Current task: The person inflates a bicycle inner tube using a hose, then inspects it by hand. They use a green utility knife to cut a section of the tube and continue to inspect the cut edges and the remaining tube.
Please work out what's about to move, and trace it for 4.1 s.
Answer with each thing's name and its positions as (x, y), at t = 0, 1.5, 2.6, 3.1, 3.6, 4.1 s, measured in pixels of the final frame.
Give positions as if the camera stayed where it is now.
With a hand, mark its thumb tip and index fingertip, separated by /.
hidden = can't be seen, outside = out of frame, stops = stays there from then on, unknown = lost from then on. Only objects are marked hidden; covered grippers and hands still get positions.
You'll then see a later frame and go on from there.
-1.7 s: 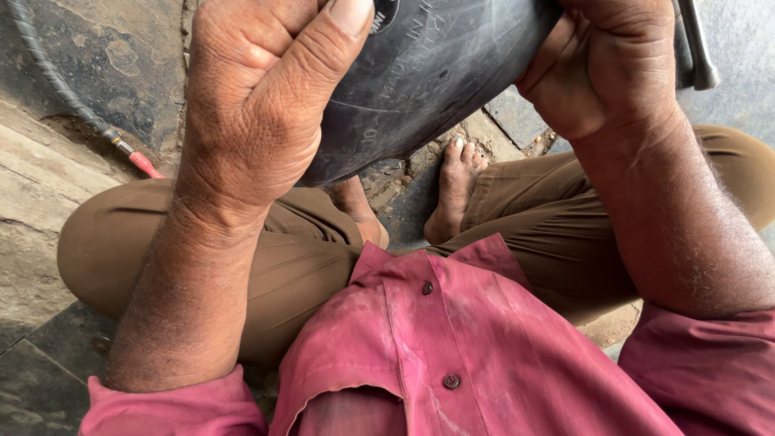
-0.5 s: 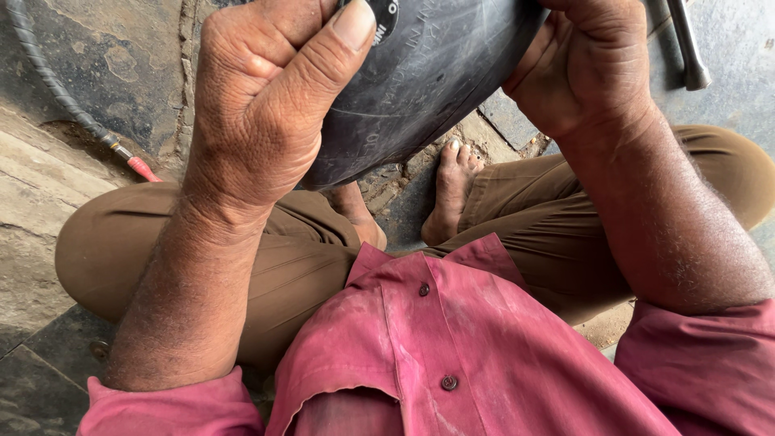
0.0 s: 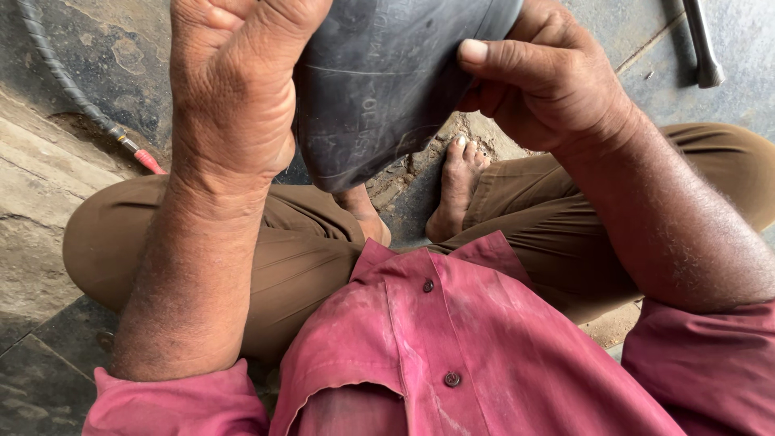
black rubber inner tube: (387, 79) (383, 89) (386, 84) (393, 84) (403, 84) (425, 46)
left hand: outside/(334, 28) outside/(315, 21) (337, 2)/(314, 63) (385, 60)/(334, 61) (368, 12)/(293, 77) (370, 36)/(350, 62)
right hand: (472, 50)/(452, 38) (442, 75)/(422, 56) (493, 35)/(455, 23) (514, 18)/(489, 19) outside (500, 18)/outside

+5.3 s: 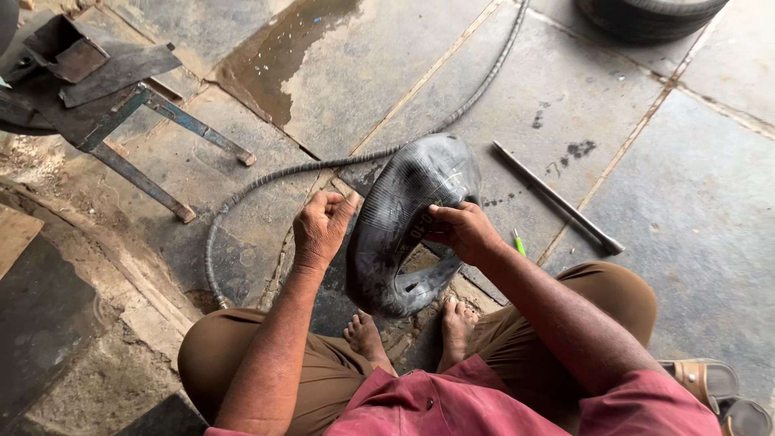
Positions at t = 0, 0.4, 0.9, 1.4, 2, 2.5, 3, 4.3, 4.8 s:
black rubber inner tube: (409, 224) (413, 224) (409, 217) (395, 228) (389, 223) (398, 203) (394, 218) (408, 212) (404, 219)
left hand: (354, 198)/(342, 207) (374, 217)/(360, 224) (369, 207)/(360, 222) (362, 201)/(360, 208) (368, 207)/(368, 195) (372, 204)/(368, 199) (373, 199)/(373, 204) (345, 189)/(351, 193) (324, 180)/(332, 197)
right hand: (435, 207)/(428, 211) (436, 204)/(430, 209) (435, 196)/(430, 202) (414, 231)/(416, 229) (411, 217)/(404, 207) (440, 179)/(436, 175) (431, 188)/(422, 178) (433, 190)/(430, 185) (434, 189)/(429, 186)

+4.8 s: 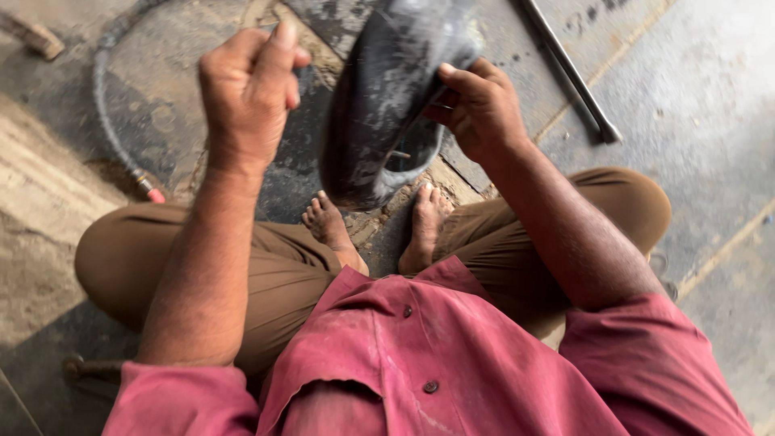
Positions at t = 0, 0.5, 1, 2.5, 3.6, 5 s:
black rubber inner tube: (390, 103) (395, 95) (326, 22) (449, 77) stops
left hand: (285, 30)/(297, 63) (214, 6)/(249, 31) (155, 19)/(176, 16) outside (290, 153)/(297, 153) (307, 196)/(299, 198)
right hand: (447, 68)/(438, 61) (445, 70)/(444, 67) outside/(382, 0) (531, 43)/(522, 40) outside (769, 72)/outside

